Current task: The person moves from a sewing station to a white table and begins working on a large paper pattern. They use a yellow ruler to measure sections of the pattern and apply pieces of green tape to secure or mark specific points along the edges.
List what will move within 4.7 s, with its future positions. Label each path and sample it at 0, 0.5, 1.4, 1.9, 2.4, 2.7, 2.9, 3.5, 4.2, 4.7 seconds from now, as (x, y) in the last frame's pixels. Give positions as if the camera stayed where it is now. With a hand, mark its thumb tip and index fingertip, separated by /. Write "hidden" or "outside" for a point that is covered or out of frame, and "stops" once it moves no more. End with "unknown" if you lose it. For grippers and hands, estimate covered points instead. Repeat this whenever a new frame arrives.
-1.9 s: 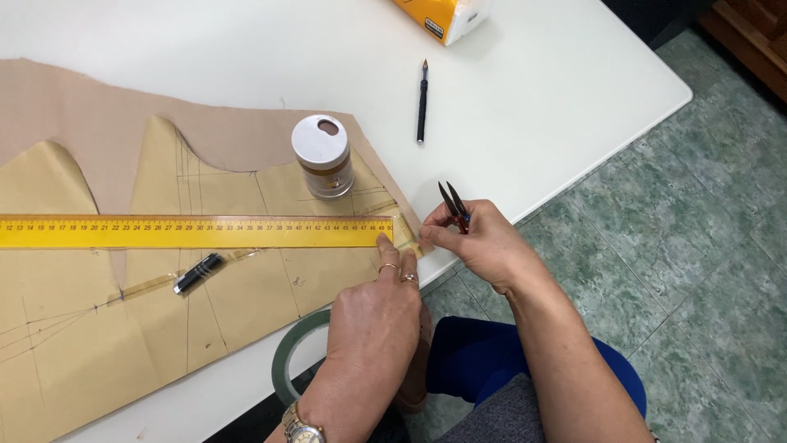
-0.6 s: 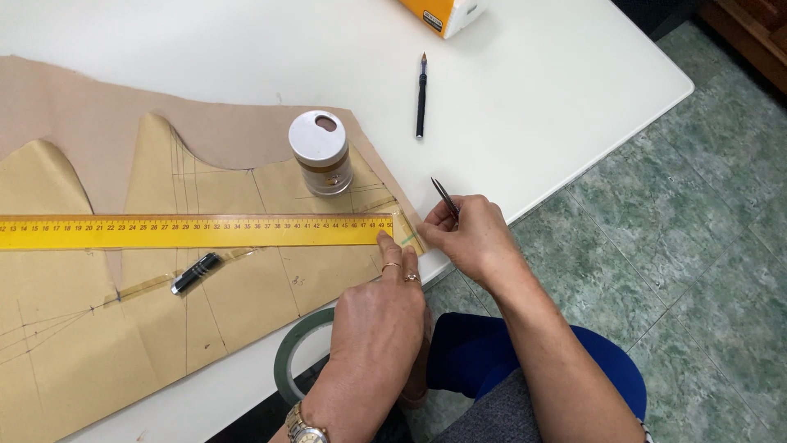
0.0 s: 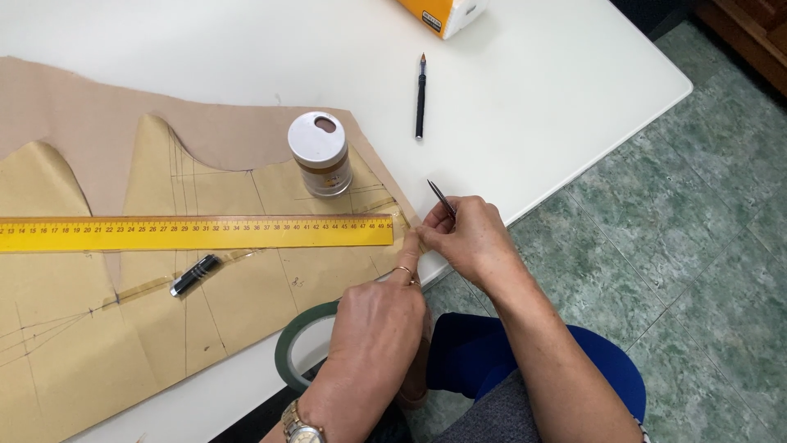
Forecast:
thread snips with red and blue handles: (446, 206) (446, 207) (444, 205) (442, 204) (474, 186) (481, 175) (447, 165) (226, 222) (108, 321) (123, 321)
green tape roll: (322, 351) (325, 350) (324, 351) (331, 350) (319, 364) (256, 414) outside (112, 398) outside outside
left hand: (398, 304)/(402, 297) (406, 310)/(407, 305) (399, 311)/(404, 289) (402, 307)/(404, 285) (372, 307)/(400, 273) (281, 289)/(298, 263) (182, 305)/(215, 287) outside/(93, 271) outside outside
right hand: (422, 233)/(431, 234) (415, 233)/(428, 235) (414, 234)/(437, 222) (416, 232)/(435, 222) (442, 193)/(450, 201) (438, 173)/(446, 192) (398, 163)/(409, 186) (122, 243)/(133, 272) (50, 399)/(36, 383) (66, 397)/(54, 392)

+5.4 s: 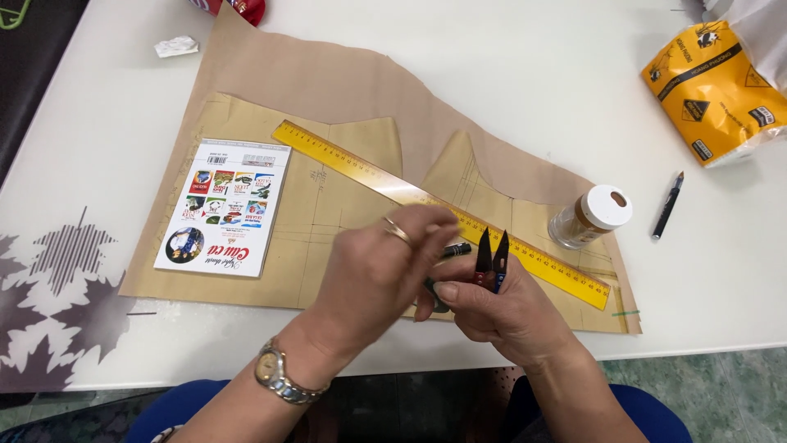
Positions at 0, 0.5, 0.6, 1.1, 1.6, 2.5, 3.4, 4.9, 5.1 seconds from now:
thread snips with red and blue handles: (491, 266) (507, 264) (506, 263) (505, 264) (516, 258) (535, 247) (524, 272) (563, 273) (545, 276)
green tape roll: (430, 292) (418, 274) (418, 276) (419, 277) (418, 260) (428, 261) (403, 217) (433, 321) (409, 334)
left hand: (450, 236)/(444, 219) (411, 192)/(386, 253) (415, 199)/(394, 258) (415, 200)/(394, 258) (383, 172)/(384, 241) (427, 216)/(431, 255) (460, 252)/(435, 260) (468, 289)/(485, 278) (461, 278)/(466, 278)
right hand: (441, 291)/(418, 287) (459, 291)/(446, 272) (458, 291)/(445, 271) (456, 291)/(442, 275) (450, 285)/(433, 249) (482, 236)/(470, 222) (462, 249)/(468, 246) (494, 272)/(490, 268) (483, 276)/(480, 273)

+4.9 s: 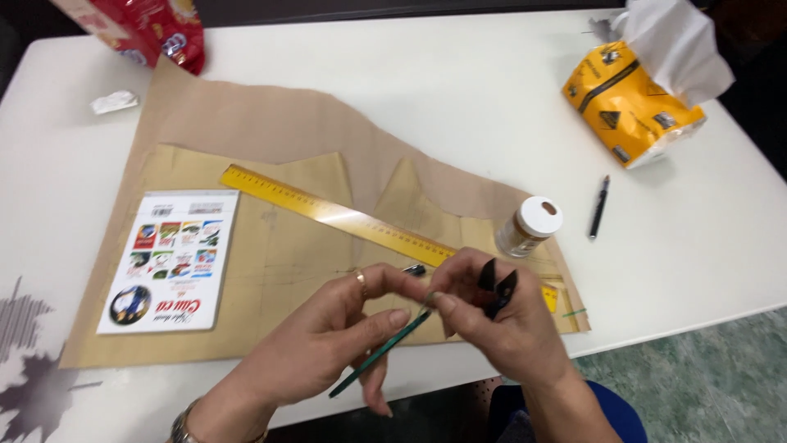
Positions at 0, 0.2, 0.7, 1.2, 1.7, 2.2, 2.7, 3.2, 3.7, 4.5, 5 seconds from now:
thread snips with red and blue handles: (496, 289) (481, 294) (475, 303) (475, 273) (433, 309) (459, 320) (466, 332) (486, 306) (496, 313) (768, 247) (738, 252)
green tape roll: (381, 352) (359, 369) (350, 369) (378, 382) (407, 371) (405, 387) (393, 373) (373, 389) (359, 398) (440, 337) (445, 299)
short strip of green tape: hidden hidden hidden hidden hidden hidden (409, 337) (420, 312) (427, 307) (691, 245) (676, 230)
left hand: (409, 316)/(428, 302) (404, 306)/(411, 305) (405, 315)/(406, 324) (405, 295)/(400, 309) (398, 289)/(400, 301) (403, 297)/(409, 313) (404, 298)/(404, 316) (414, 315)/(404, 334) (427, 337)/(407, 336) (440, 320)/(459, 287) (480, 246)/(485, 245)
right hand: (434, 297)/(432, 293) (425, 302)/(423, 299) (420, 310)/(419, 309) (455, 270)/(426, 261) (436, 312)/(437, 342) (427, 316)/(424, 328) (417, 339)/(433, 346) (424, 315)/(419, 299) (432, 303)/(444, 313) (720, 223)/(706, 239) (696, 226)/(687, 233)

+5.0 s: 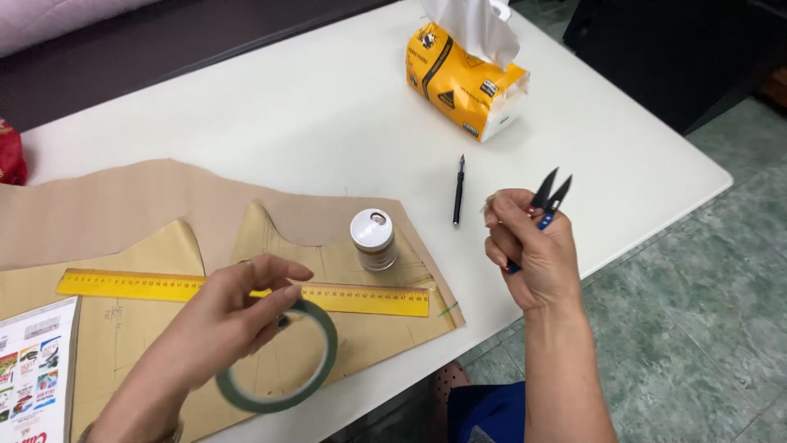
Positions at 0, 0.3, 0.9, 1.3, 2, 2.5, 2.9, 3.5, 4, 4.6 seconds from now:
thread snips with red and blue handles: (541, 214) (505, 217) (489, 213) (483, 217) (485, 217) (461, 230) (454, 232) stops
green tape roll: (277, 354) (315, 328) (318, 325) (299, 325) stops
short strip of green tape: (484, 208) (452, 224) (439, 225) (434, 228) (437, 229) (421, 248) (420, 257) stops
left hand: (295, 289)/(313, 281) (327, 278)/(336, 270) (344, 277)/(346, 275) (316, 272)/(315, 270) (404, 304)/(413, 269) (408, 306)/(421, 265) (408, 305)/(419, 268) (413, 305)/(418, 269) stops
right hand: (499, 199)/(495, 208) (457, 216)/(460, 217) (443, 216)/(446, 219) (438, 220)/(442, 221) (446, 219)/(446, 224) (425, 240)/(431, 246) (420, 244)/(426, 252) stops

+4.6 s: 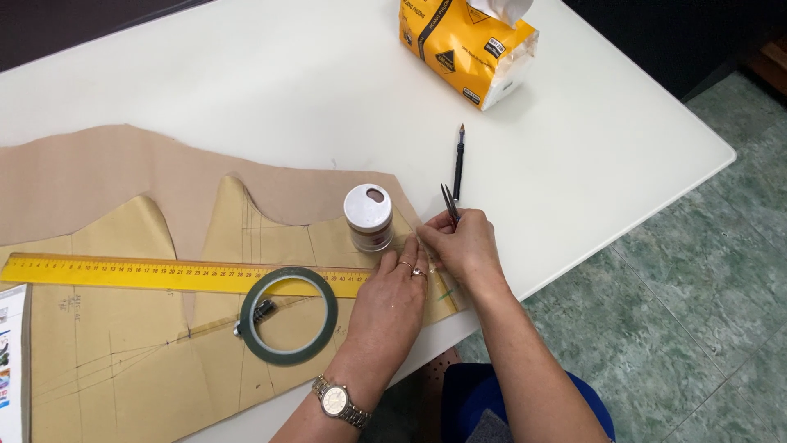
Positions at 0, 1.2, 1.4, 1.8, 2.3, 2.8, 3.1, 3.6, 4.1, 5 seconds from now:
thread snips with red and blue handles: (451, 209) (472, 199) (481, 195) (464, 208) (286, 271) (277, 268) (279, 270) (286, 274) (273, 283) (262, 291)
green tape roll: (289, 315) (289, 315) (289, 315) (289, 315) (282, 316) (287, 316) (287, 319) (250, 341) (169, 341) (173, 345)
left hand: (413, 285)/(422, 247) (406, 286)/(417, 248) (402, 288)/(419, 250) (274, 343)/(289, 322) (194, 337)/(202, 316) (185, 340)/(197, 319) (188, 343)/(199, 322) (202, 355)/(199, 320) (116, 363)/(129, 333) (124, 359)/(134, 324)
right hand: (420, 228)/(428, 234) (439, 214)/(452, 212) (443, 199)/(454, 202) (406, 205)/(420, 222) (285, 294)/(275, 270) (285, 292)/(277, 267) (284, 293)/(279, 268) (258, 306)/(249, 282) (232, 330)/(213, 316) (223, 344)/(212, 332)

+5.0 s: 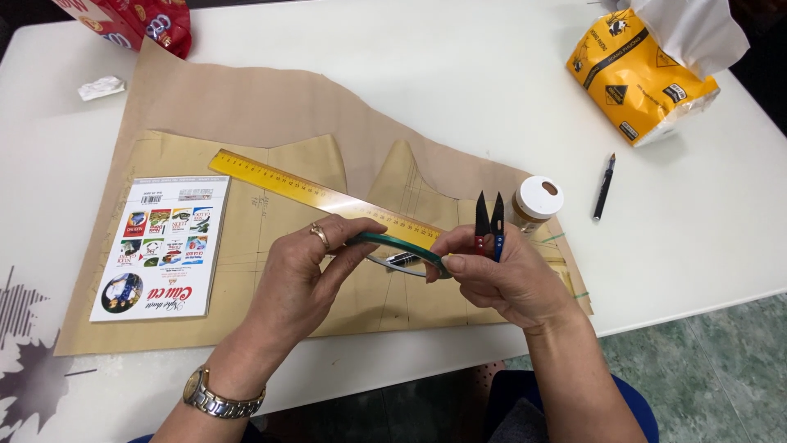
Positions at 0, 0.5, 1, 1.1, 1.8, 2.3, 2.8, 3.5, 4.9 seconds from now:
thread snips with red and blue handles: (489, 231) (487, 232) (508, 230) (514, 232) (471, 264) (469, 262) (466, 262) (436, 267) (436, 317)
green tape roll: (400, 252) (400, 256) (406, 243) (413, 244) (406, 323) (405, 323) (405, 329) (408, 328) (401, 378)
left hand: (366, 249)/(383, 225) (365, 250)/(384, 226) (382, 250)/(387, 239) (388, 258)/(394, 253) (377, 267)/(397, 260) (369, 271)/(381, 263) (378, 281)/(369, 272) (351, 244)/(356, 253) (392, 286)/(384, 293)
right hand: (445, 263)/(430, 252) (442, 265)/(432, 256) (442, 240)/(448, 209) (450, 231)/(452, 205) (418, 278)/(403, 260) (419, 276)/(404, 260) (419, 280)/(404, 262) (401, 290)/(390, 283) (404, 328)/(421, 324)

